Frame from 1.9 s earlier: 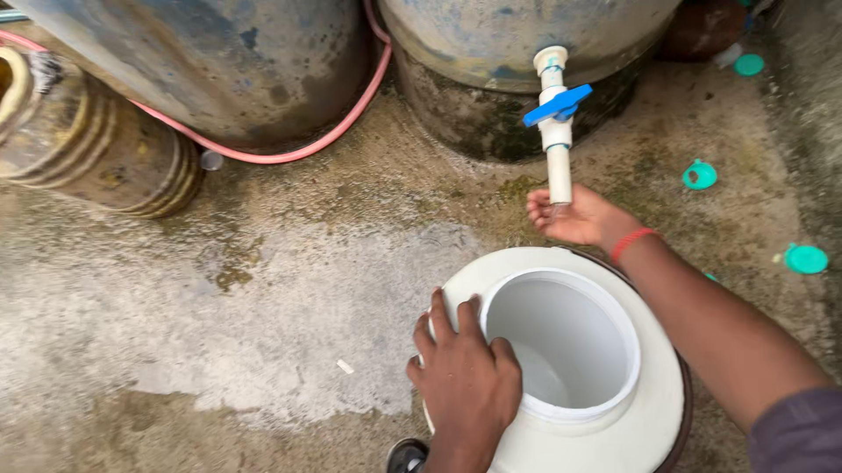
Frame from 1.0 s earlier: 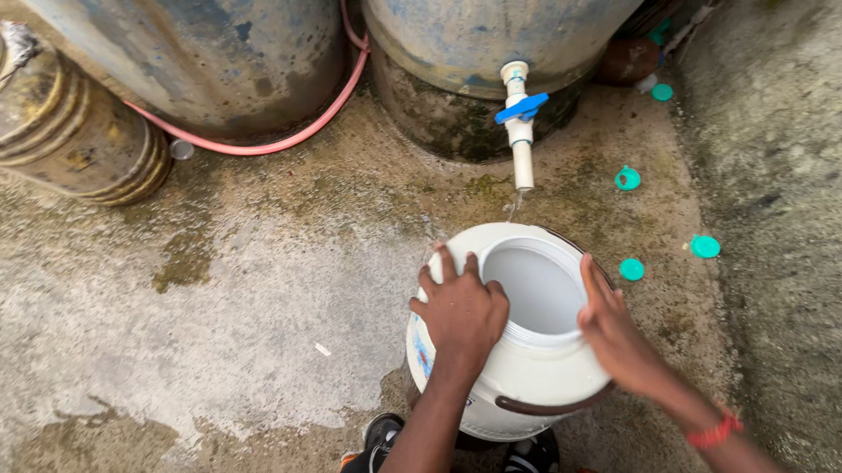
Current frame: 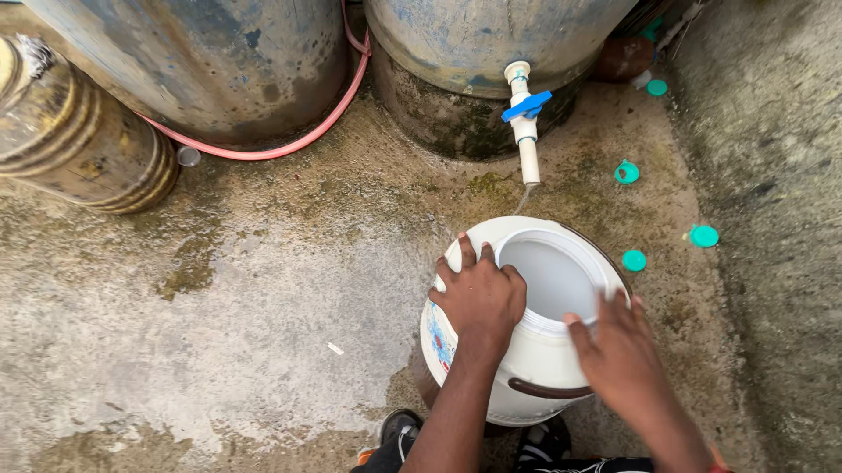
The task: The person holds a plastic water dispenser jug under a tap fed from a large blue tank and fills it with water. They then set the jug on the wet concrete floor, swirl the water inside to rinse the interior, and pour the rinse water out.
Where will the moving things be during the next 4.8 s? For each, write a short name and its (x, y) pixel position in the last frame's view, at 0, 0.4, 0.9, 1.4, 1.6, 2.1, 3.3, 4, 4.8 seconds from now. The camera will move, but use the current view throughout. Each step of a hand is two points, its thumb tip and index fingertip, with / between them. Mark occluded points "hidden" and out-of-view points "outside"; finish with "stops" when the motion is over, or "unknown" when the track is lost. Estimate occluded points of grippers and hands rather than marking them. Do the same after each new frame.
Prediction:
white and brown plastic water jug: (522, 328) (516, 322) (524, 336) (520, 329) (522, 325) (513, 317) (519, 313) (508, 312) (513, 319)
left hand: (503, 273)/(484, 247) (484, 251)/(465, 244) (462, 239)/(446, 238) (483, 251)/(461, 238) (475, 241)/(461, 229) (465, 228)/(451, 216) (492, 245)/(469, 235) (484, 234)/(458, 239) (496, 253)/(463, 214)
right hand: (566, 315)/(596, 283) (507, 324)/(517, 321) (495, 302)/(526, 320) (509, 265)/(536, 270) (524, 256)/(549, 240) (533, 240)/(567, 208) (541, 252)/(565, 232) (525, 254)/(547, 238) (528, 268)/(560, 259)

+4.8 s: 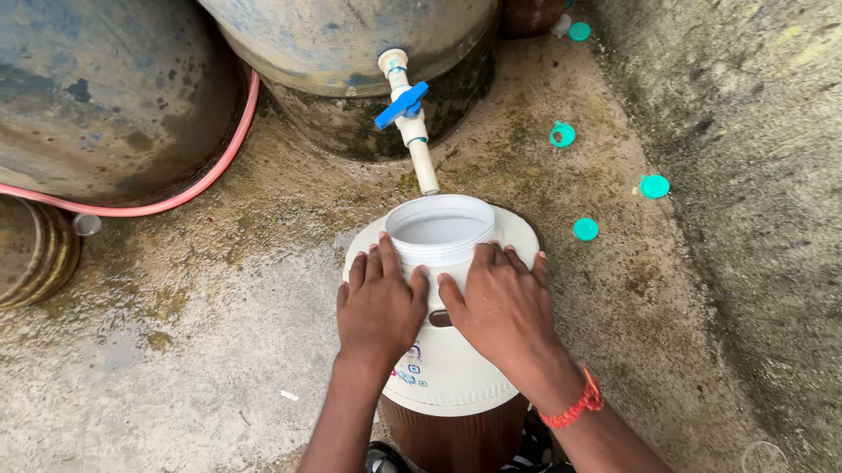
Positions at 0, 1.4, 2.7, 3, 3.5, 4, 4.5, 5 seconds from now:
white and brown plastic water jug: (447, 336) (441, 315) (452, 343) (442, 318) (441, 309) (442, 310) stops
left hand: (417, 267)/(378, 230) (386, 243)/(365, 233) (444, 398)/(417, 377) (420, 289)/(382, 275) (391, 239)/(378, 229) (399, 239)/(385, 227) (404, 247)/(390, 233) (411, 258)/(402, 240)
right hand: (449, 280)/(487, 259) (429, 256)/(453, 230) (463, 345)/(498, 367) (445, 280)/(470, 287) (420, 269)/(449, 225) (426, 260)/(458, 226) (432, 260)/(460, 234) (450, 253)/(474, 243)

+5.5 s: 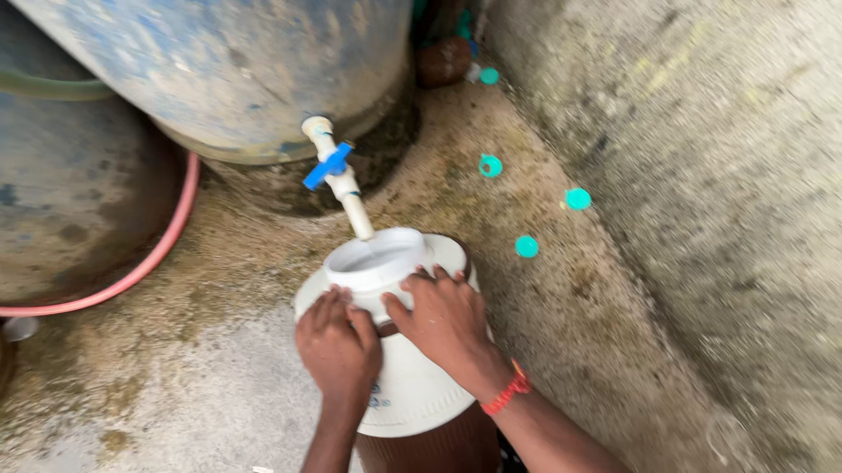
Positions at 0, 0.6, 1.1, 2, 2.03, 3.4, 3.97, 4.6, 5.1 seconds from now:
white and brown plastic water jug: (403, 355) (400, 360) (401, 357) (402, 358) (401, 358) (419, 358) (404, 366) stops
left hand: (354, 309)/(345, 292) (348, 309)/(341, 292) (345, 306)/(339, 292) (369, 343)/(337, 312) (368, 341)/(337, 310) (394, 306)/(381, 283) (355, 304)/(352, 315) (347, 305)/(343, 307) (339, 306)/(336, 324)
right hand: (388, 297)/(409, 285) (384, 299)/(405, 287) (386, 296)/(403, 287) (387, 321)/(407, 288) (386, 324)/(406, 289) (421, 321)/(429, 264) (382, 323)/(410, 300) (385, 311)/(404, 297) (385, 294)/(413, 298)

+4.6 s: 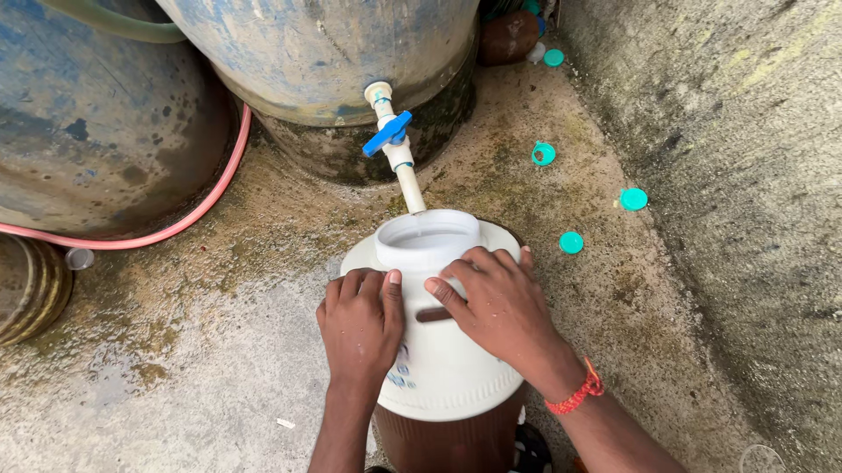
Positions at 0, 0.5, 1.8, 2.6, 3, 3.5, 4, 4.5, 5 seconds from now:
white and brown plastic water jug: (438, 347) (441, 345) (427, 333) (434, 336) (418, 339) (447, 332) (439, 336) (447, 336) (433, 336)
left hand: (393, 277)/(386, 279) (384, 277)/(377, 295) (384, 283)/(376, 262) (389, 283)/(374, 256) (358, 285)/(351, 261) (404, 283)/(396, 265) (389, 283)/(377, 276) (416, 288)/(400, 263) (385, 281)/(375, 262)
right hand: (432, 288)/(450, 276) (434, 271)/(459, 279) (407, 282)/(427, 252) (425, 285)/(435, 236) (401, 290)/(414, 242) (439, 263)/(465, 235) (421, 275)/(433, 226) (447, 274)/(457, 231) (424, 279)/(429, 248)

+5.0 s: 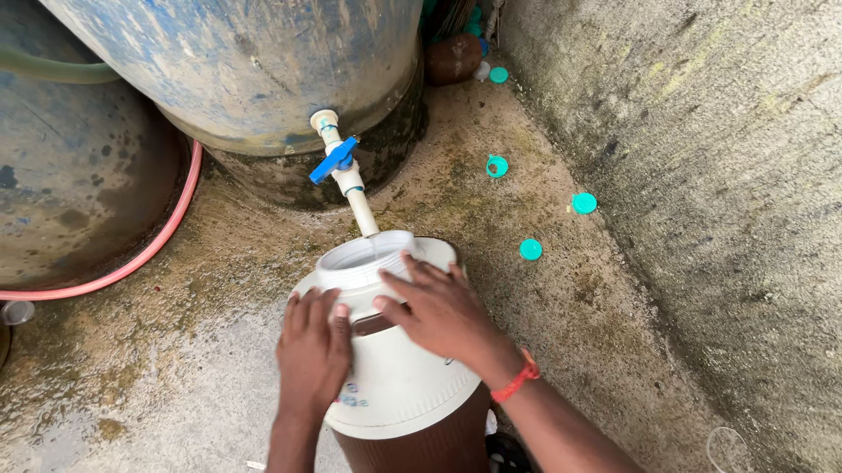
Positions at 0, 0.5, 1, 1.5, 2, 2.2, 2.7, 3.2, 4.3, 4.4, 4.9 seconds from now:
white and brown plastic water jug: (396, 357) (392, 356) (414, 359) (404, 361) (407, 363) (410, 356) (402, 360) (402, 359) (407, 371) stops
left hand: (344, 306)/(334, 288) (341, 308)/(336, 293) (380, 310)/(370, 286) (367, 304)/(348, 289) (368, 307)/(352, 304) (376, 303)/(352, 289) (363, 300)/(344, 295) (354, 304)/(342, 304) (346, 303)/(344, 329) stops
right hand: (381, 301)/(386, 269) (381, 300)/(394, 274) (412, 275)/(431, 268) (404, 281)/(415, 277) (407, 281)/(427, 281) (401, 275)/(420, 268) (387, 282)/(412, 275) (392, 286)/(418, 287) (399, 281)/(433, 308) stops

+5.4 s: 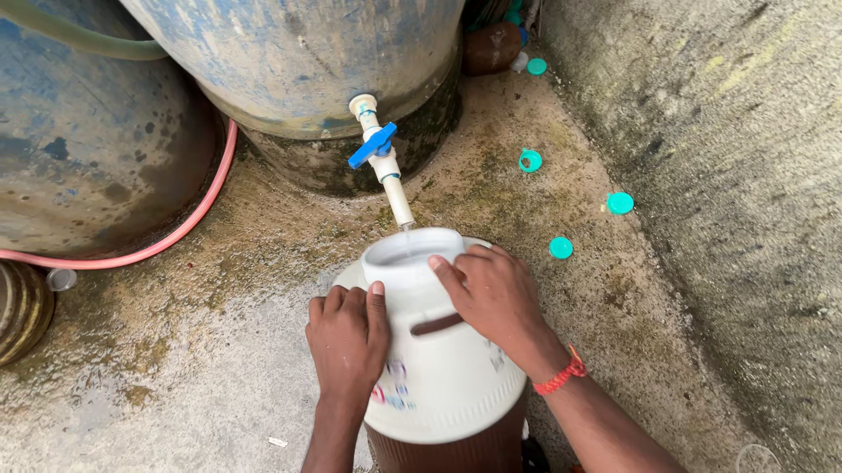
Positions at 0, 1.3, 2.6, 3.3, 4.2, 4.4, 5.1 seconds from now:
white and brown plastic water jug: (432, 357) (441, 360) (420, 367) (421, 366) (449, 366) (438, 359) (436, 362)
left hand: (376, 288)/(369, 307) (421, 295)/(401, 270) (385, 292)/(366, 286) (376, 291)/(366, 287) (424, 300)/(416, 292) (421, 293)/(397, 274) (402, 288)/(390, 287)
right hand: (434, 267)/(462, 284) (445, 268)/(444, 262) (401, 309)/(404, 282) (403, 310)/(403, 274) (447, 278)/(459, 278) (424, 292)/(430, 264) (424, 282)/(437, 271)

